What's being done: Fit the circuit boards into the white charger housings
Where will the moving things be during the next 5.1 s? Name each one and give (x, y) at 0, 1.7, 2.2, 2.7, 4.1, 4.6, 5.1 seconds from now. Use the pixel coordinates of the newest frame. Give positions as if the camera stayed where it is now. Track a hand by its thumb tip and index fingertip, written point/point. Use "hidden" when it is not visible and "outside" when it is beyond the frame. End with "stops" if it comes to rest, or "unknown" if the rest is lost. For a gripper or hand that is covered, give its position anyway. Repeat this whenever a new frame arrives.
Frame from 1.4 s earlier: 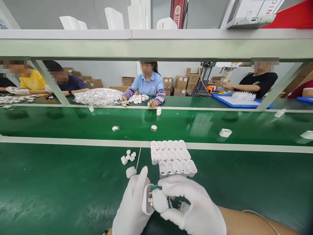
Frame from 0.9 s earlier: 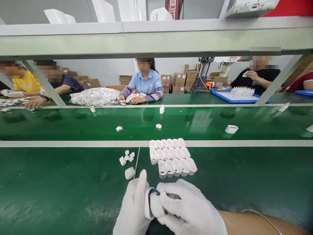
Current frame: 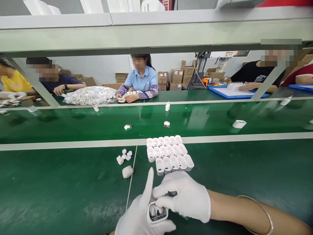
white charger housing: (157, 213) (281, 120) stops
white charger housing: (151, 154) hidden (144, 175) (139, 195) (144, 197) (149, 204) (152, 209)
circuit board with white pad: (167, 124) (167, 124) (181, 121) (154, 189) (151, 195) (151, 211) (152, 210)
right hand: (157, 198)/(154, 204) (184, 125)/(185, 123) (175, 120)/(174, 118) (159, 207)/(158, 190) (149, 211)/(149, 202) (154, 227)/(139, 190) (157, 209)/(148, 194)

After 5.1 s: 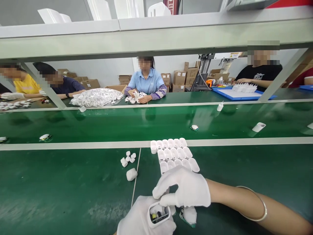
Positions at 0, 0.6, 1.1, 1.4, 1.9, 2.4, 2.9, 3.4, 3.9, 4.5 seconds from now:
white charger housing: (159, 215) (164, 210) (193, 122) (220, 124) stops
circuit board with white pad: (158, 215) (161, 211) (186, 123) hidden hidden hidden hidden hidden hidden hidden
white charger housing: (154, 146) (154, 146) (154, 146) (154, 146) (151, 151) (150, 173) (154, 193) (154, 194) (148, 193) (162, 209)
circuit board with white pad: (194, 127) (194, 127) (194, 127) (194, 127) (190, 129) (185, 131) (165, 190) (169, 189) (160, 187) (165, 207)
left hand: (164, 204)/(166, 200) (167, 201)/(168, 194) (151, 178)/(149, 165) unknown
right hand: (163, 215)/(154, 198) (160, 203)/(156, 204) (181, 128)/(182, 128) unknown

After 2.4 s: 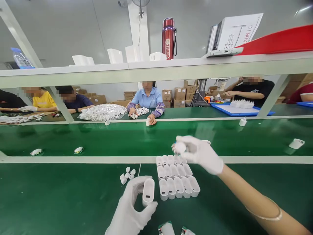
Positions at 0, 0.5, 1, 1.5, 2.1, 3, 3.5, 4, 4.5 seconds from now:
white charger housing: (149, 191) (150, 212) (152, 212) (147, 211) (160, 232) outside (161, 232) (161, 232) (159, 234)
circuit board with white pad: (179, 148) (170, 211) (162, 218) (150, 216) outside outside outside outside outside
left hand: (152, 199)/(148, 181) (151, 214)/(161, 207) (153, 216)/(162, 210) (146, 208)/(157, 199) outside/(177, 233) outside outside outside unknown
right hand: (180, 153)/(178, 140) (171, 223)/(164, 196) (168, 222)/(171, 222) (164, 226)/(155, 211) (164, 224)/(155, 217) (167, 231)/outside (159, 234)/(158, 225) (163, 222)/(156, 223) (167, 227)/(170, 231)

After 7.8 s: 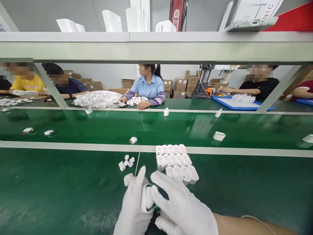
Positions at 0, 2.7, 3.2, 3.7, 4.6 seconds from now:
white charger housing: (146, 198) hidden (167, 229) (166, 220) (212, 138)
circuit board with white pad: (151, 198) (164, 223) (168, 227) (165, 219) hidden
right hand: (166, 215)/(155, 201) (173, 210)/(173, 224) (166, 215)/(177, 220) (171, 211)/(172, 212) (205, 134)/(206, 133)

